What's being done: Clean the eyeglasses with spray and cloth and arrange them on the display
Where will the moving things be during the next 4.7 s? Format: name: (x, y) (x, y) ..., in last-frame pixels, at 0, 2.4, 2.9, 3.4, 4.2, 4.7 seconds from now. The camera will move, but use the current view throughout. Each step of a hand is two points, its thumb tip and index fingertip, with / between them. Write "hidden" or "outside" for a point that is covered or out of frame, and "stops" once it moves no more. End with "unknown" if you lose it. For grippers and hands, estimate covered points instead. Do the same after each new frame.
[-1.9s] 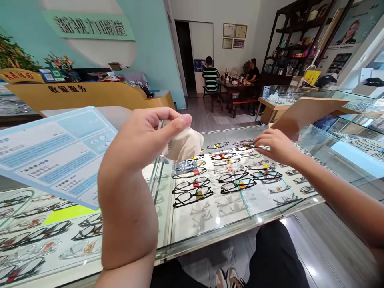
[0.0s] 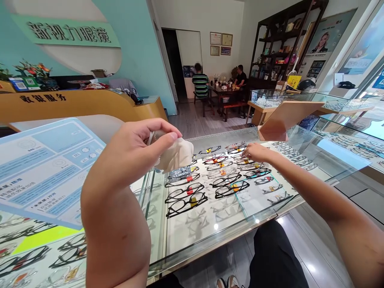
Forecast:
beige cleaning cloth: (176, 154) (141, 224) stops
thin-framed eyeglasses: (209, 150) (199, 157) (198, 155) (201, 154) (197, 163) (200, 162)
right hand: (247, 158)/(245, 161) (207, 165)/(199, 157) (207, 166)/(200, 157) (208, 165)/(201, 156) (208, 171)/(195, 161) (206, 160)/(203, 164)

